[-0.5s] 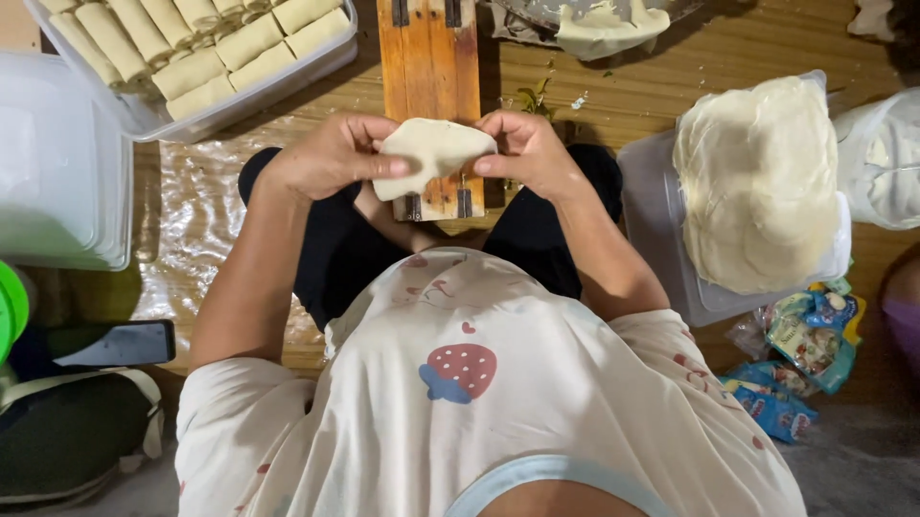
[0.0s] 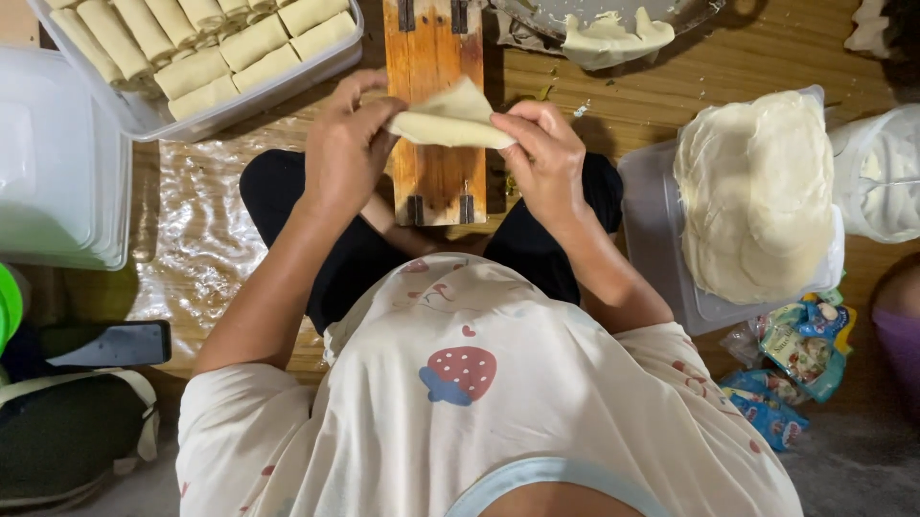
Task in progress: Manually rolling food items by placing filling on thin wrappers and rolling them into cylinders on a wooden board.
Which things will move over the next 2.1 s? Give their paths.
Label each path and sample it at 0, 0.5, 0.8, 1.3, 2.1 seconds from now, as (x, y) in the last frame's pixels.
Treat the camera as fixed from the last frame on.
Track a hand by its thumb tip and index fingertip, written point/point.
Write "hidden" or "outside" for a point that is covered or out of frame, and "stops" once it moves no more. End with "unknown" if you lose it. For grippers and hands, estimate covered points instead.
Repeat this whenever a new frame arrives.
thin round pale wrapper: (450, 122) (452, 56) (435, 61) (432, 102) (457, 111)
left hand: (392, 121)/(402, 103) (406, 59)/(413, 35) (379, 98)/(408, 72) (423, 169)/(406, 124) (442, 184)/(422, 129)
right hand: (501, 143)/(495, 118) (487, 61)/(482, 52) (480, 103)/(469, 88) (470, 162)/(465, 136) outside

